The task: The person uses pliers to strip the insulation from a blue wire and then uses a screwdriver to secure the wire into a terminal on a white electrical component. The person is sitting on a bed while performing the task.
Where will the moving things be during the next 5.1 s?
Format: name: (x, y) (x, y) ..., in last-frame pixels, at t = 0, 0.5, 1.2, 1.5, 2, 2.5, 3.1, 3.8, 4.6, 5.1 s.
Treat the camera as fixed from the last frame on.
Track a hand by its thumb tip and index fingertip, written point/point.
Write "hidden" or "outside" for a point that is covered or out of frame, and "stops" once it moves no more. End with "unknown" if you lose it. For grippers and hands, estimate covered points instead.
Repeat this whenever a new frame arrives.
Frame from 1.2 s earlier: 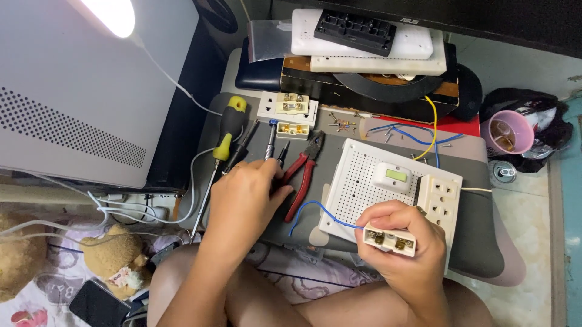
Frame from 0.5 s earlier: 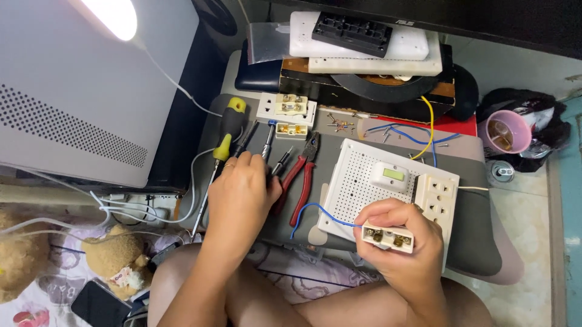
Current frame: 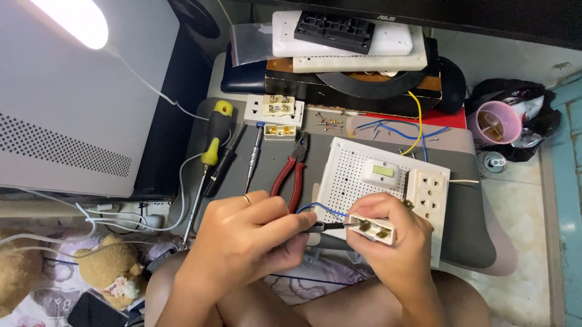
small black and gray precision screwdriver: (316, 227) (320, 227) (323, 239) (323, 239) (316, 236) (334, 231) (318, 231) (337, 231) (327, 239) (330, 242)
white fuse holder with brass terminals: (372, 229) (369, 231) (364, 241) (366, 242) (365, 242) (369, 239) (370, 237) (368, 237) (377, 250) (374, 250)
left hand: (301, 220)/(309, 219) (306, 223)/(310, 220) (314, 245)/(310, 233) (307, 253)/(314, 245) (312, 245)/(311, 226) (308, 245)/(324, 225) (312, 242)/(322, 218) (314, 250)/(329, 227) (320, 248)/(304, 238) (321, 253)/(308, 242)
right hand: (351, 221)/(366, 217) (352, 223)/(365, 218) (348, 232)/(361, 229) (351, 233)/(361, 227) (351, 233)/(362, 228) (353, 230)/(366, 224) (355, 230)/(368, 222) (353, 231)/(366, 223) (363, 235)/(375, 231) (362, 236)/(373, 235)

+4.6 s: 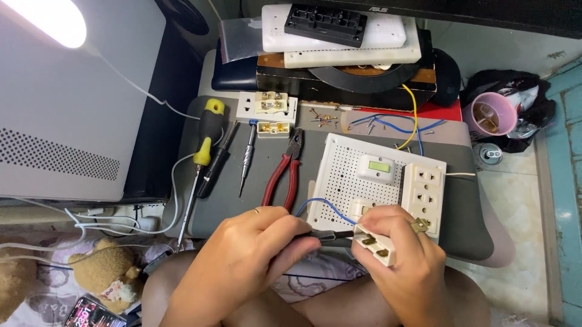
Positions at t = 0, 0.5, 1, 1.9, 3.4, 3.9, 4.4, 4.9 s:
small black and gray precision screwdriver: (322, 236) (325, 240) (324, 243) (324, 246) (325, 232) (342, 247) (334, 233) (355, 251)
white fuse holder with brass terminals: (374, 245) (371, 245) (367, 250) (370, 254) (391, 229) (382, 213) (417, 224) (420, 241)
short blue wire: (323, 200) (321, 199) (318, 199) (320, 200) hidden (310, 311) (397, 278) (398, 274)
left hand: (315, 246)/(299, 237) (317, 251)/(304, 240) (317, 251)/(307, 238) (320, 254)/(308, 241) (335, 239)/(330, 235) (352, 255)/(335, 255) (333, 239)/(329, 230) (353, 257)/(344, 244)
right hand: (360, 231)/(371, 227) (359, 232)/(369, 230) (354, 236)/(364, 235) (354, 235)/(365, 236) (389, 239)/(382, 223) (406, 214)/(372, 202) (440, 215)/(407, 200) (455, 241)/(412, 223)

